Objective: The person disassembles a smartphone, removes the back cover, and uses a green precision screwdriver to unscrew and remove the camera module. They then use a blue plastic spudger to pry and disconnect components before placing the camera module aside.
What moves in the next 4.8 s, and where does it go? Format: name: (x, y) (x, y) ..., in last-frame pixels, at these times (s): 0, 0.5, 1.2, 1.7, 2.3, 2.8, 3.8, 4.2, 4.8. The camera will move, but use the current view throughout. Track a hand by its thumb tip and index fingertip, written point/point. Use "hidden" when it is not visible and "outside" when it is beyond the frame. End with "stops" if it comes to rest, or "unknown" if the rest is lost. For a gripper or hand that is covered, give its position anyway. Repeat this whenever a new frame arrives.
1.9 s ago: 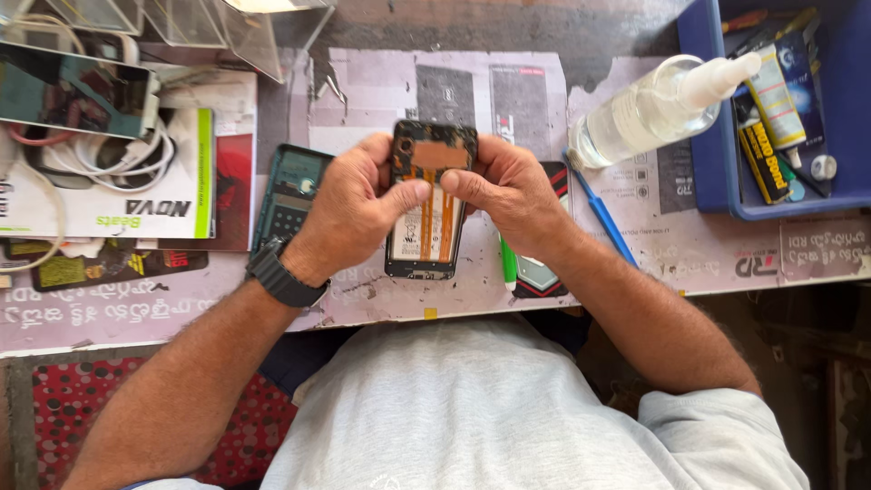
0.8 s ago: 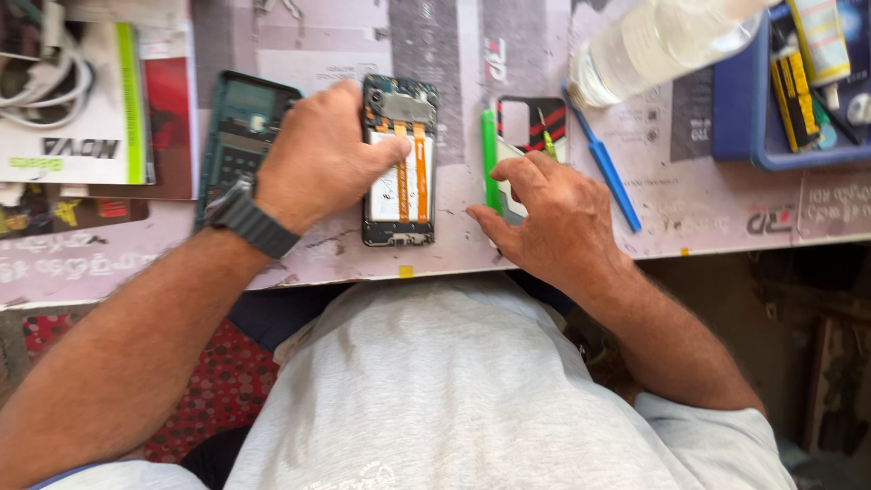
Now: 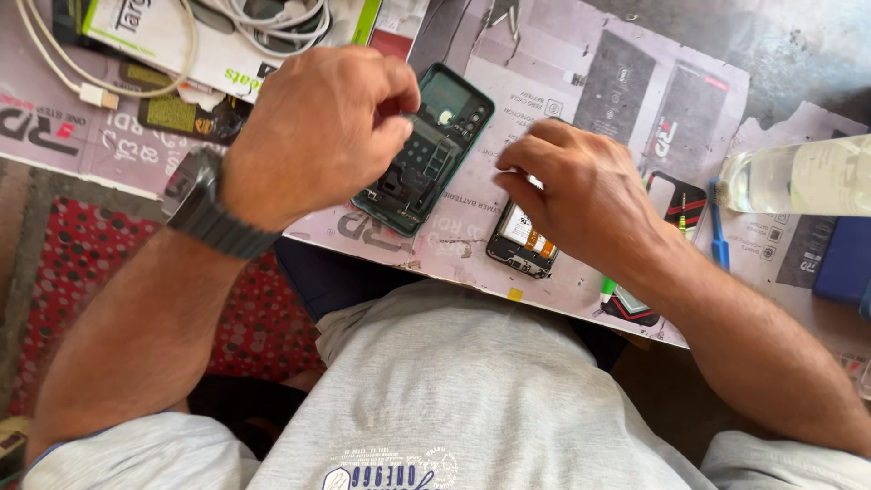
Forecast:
black plastic motherboard cover: (415, 166) (398, 172) (468, 142) (491, 121) (591, 121) (622, 143) (634, 111) (616, 128) (634, 137)
blue toothbrush: (717, 234) (717, 234) (717, 234) (717, 234) (717, 234) (715, 246) (712, 269) (713, 256) (600, 167)
left hand: (408, 118)/(409, 105) (387, 75)/(404, 62) (467, 61)/(458, 71) (465, 108)/(468, 107) (569, 140)/(596, 105) (613, 126)/(623, 115) (649, 94)/(650, 97) (606, 19)/(644, 103) (599, 20)/(685, 92)
right hand: (499, 178)/(507, 166) (409, 218)/(416, 160) (492, 154)/(471, 147) (532, 83)/(492, 128) (587, 154)/(590, 130) (638, 159)/(647, 100) (732, 267)/(754, 261) (731, 275)/(761, 264) (650, 205)/(694, 157)

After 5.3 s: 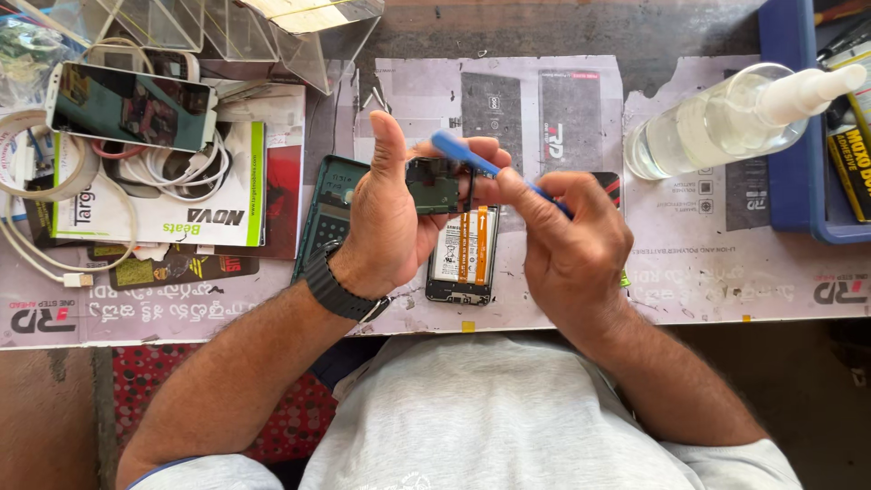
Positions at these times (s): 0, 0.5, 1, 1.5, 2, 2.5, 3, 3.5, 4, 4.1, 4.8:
black plastic motherboard cover: (435, 185) (434, 178) (420, 167) (436, 171) (442, 163) (440, 178) (487, 180) (478, 180) (476, 178) (470, 178) (462, 212)
blue toothbrush: (506, 177) (496, 180) (501, 192) (505, 194) (493, 204) (526, 211) (588, 242) (523, 204) (516, 213) (546, 180) (629, 246)
left hand: (365, 117)/(490, 147) (357, 117)/(475, 132) (338, 107)/(460, 113) (358, 111)/(479, 121) (368, 112)/(484, 115) (374, 118)/(483, 130) (471, 163)/(485, 148) (452, 186)/(466, 167) (457, 183)/(472, 157) (453, 184)/(473, 157) (439, 207)/(451, 178)
right hand: (522, 208)/(499, 182) (514, 206)/(497, 179) (520, 217)/(505, 190) (517, 219)/(507, 192) (517, 225)/(502, 198) (540, 242)/(534, 208) (603, 260)/(611, 239) (548, 215)/(544, 195) (540, 220)/(537, 203) (549, 207)/(548, 192) (612, 261)/(627, 235)

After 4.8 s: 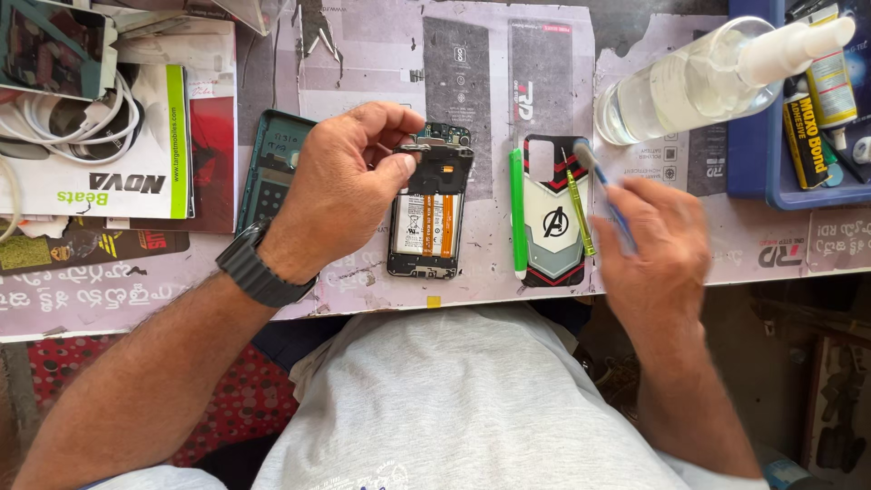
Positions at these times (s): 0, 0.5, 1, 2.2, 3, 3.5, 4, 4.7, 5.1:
opened smartphone with exposed battery: (429, 204) (429, 204) (429, 204) (424, 198) (434, 192) (436, 185) stops
black plastic motherboard cover: (435, 166) (441, 146) (425, 143) (426, 145) (439, 144) (439, 147) (442, 144) (435, 140) (435, 140)
blue toothbrush: (611, 203) (584, 129) stops
left hand: (409, 159)/(422, 126) (414, 148)/(409, 99) (392, 217)/(375, 146) (398, 277)/(400, 209) (423, 159)/(428, 127) (417, 152)/(424, 127) (411, 137)/(424, 125) (408, 128)/(423, 126) (406, 129)/(420, 126)
right hand: (589, 218)/(607, 192) (456, 180)/(458, 126) (451, 179)/(440, 137) (443, 156)/(422, 101) (456, 165)/(444, 94) (476, 166)/(465, 131) (482, 162)/(480, 120) (468, 174)/(462, 110) (471, 168)/(464, 113)

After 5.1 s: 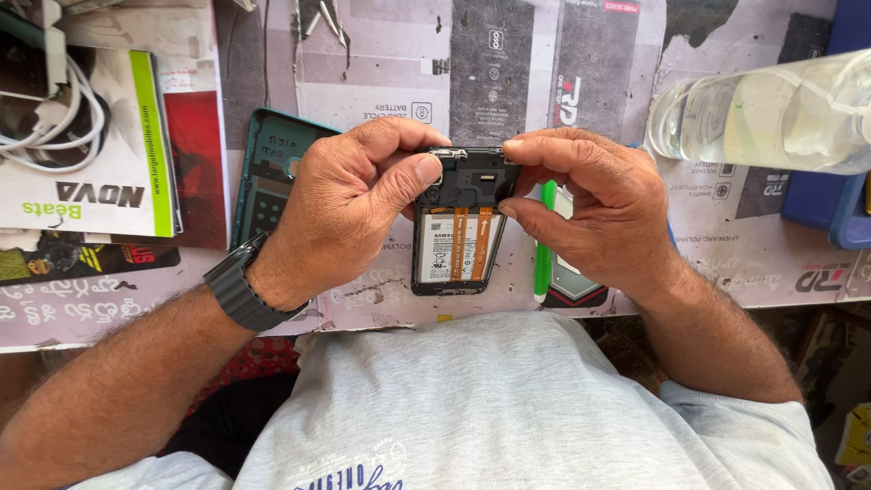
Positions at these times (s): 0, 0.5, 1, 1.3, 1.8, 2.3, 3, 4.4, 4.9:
opened smartphone with exposed battery: (460, 223) (464, 222) (465, 228) (465, 225) (464, 218) (478, 234) (464, 226) (463, 287) (474, 283)
black plastic motherboard cover: (468, 178) (472, 180) (474, 187) (470, 176) (472, 167) (489, 174) (475, 176) (471, 268) (489, 263)
left hand: (433, 166)/(449, 155) (437, 167)/(456, 156) (450, 155)/(459, 165) (437, 146)/(451, 157) (442, 185)/(446, 168) (426, 200)/(471, 161) (448, 179)/(454, 177) (461, 294)/(453, 264) (452, 331)/(472, 263)
right hand: (508, 212)/(509, 153) (515, 186)/(500, 149) (518, 185)/(506, 164) (515, 169)/(505, 152) (515, 160)/(507, 140) (534, 154)/(514, 135) (517, 163)/(508, 143) (498, 270)/(501, 242) (519, 272)/(517, 238)

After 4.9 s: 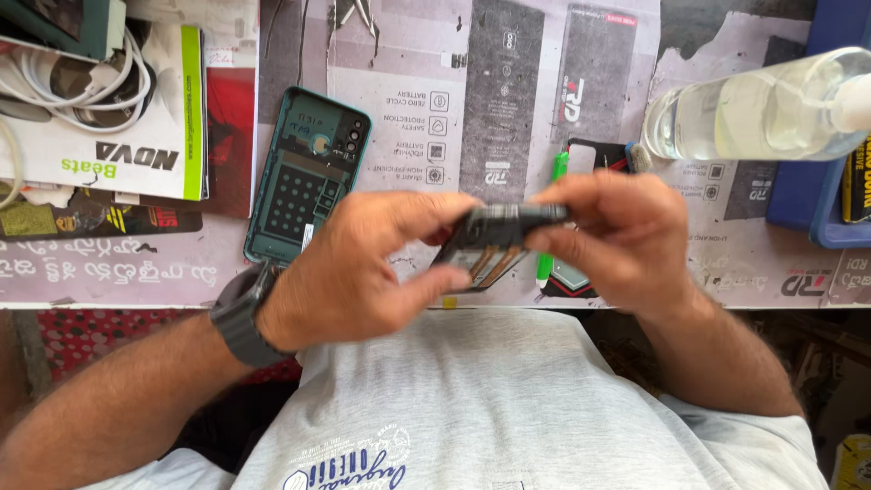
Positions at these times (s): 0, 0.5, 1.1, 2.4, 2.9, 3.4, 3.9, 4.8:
opened smartphone with exposed battery: (490, 248) (476, 229) (473, 206) (464, 203) stops
black plastic motherboard cover: (506, 225) (490, 182) (489, 140) (467, 143) stops
green precision screwdriver: hidden hidden hidden hidden (591, 171) (591, 171) (619, 200) (373, 108)
left hand: (470, 281)/(493, 215) (449, 203)/(468, 179) (475, 192)/(484, 127) (292, 198)/(287, 203) (308, 183)/(299, 184) (318, 191)/(313, 158) (352, 159)/(354, 136) (325, 101)/(320, 80)
right hand: (532, 243)/(531, 211) (518, 193)/(513, 166) (496, 148)/(508, 121) (461, 212)/(455, 198) (498, 222)/(495, 205) (599, 216)/(603, 198) (621, 234)/(636, 197) (380, 135)/(395, 58)

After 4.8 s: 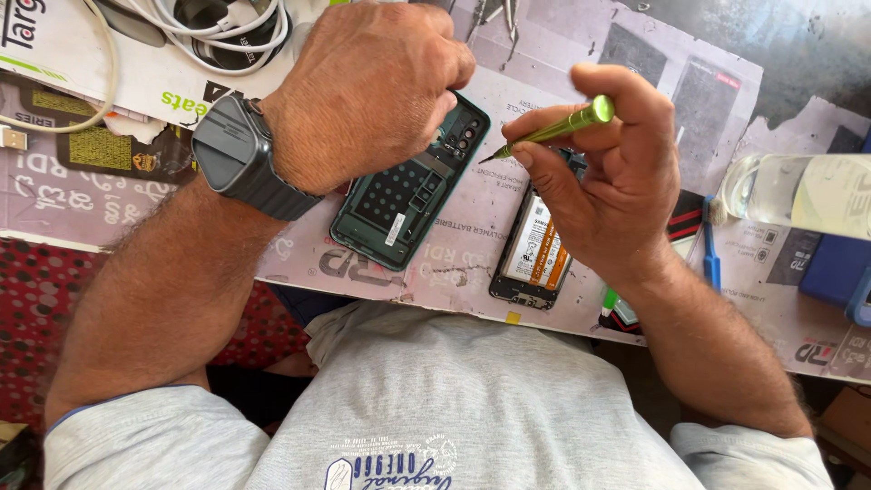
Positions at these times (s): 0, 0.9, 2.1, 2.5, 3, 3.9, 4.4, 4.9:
black plastic motherboard cover: (572, 162) (572, 162) (572, 162) (572, 162) (572, 162) (572, 162) (578, 186) (578, 188)
green precision screwdriver: (555, 129) (566, 123) (693, 183) (686, 177) (685, 175) (723, 181) (713, 184) (699, 176)
left hand: (454, 96)/(456, 74) (451, 127)/(456, 117) (538, 182)/(529, 169) (541, 189)/(531, 171) (540, 185)/(533, 172) (520, 218)/(535, 175) (512, 284)/(570, 182) (531, 286)/(564, 195)
right hand: (522, 150)/(585, 85) (538, 145)/(616, 72) (633, 203)/(802, 158) (631, 194)/(796, 152) (632, 190)/(798, 148) (668, 196)/(820, 166) (669, 197)/(786, 177) (650, 196)/(760, 170)

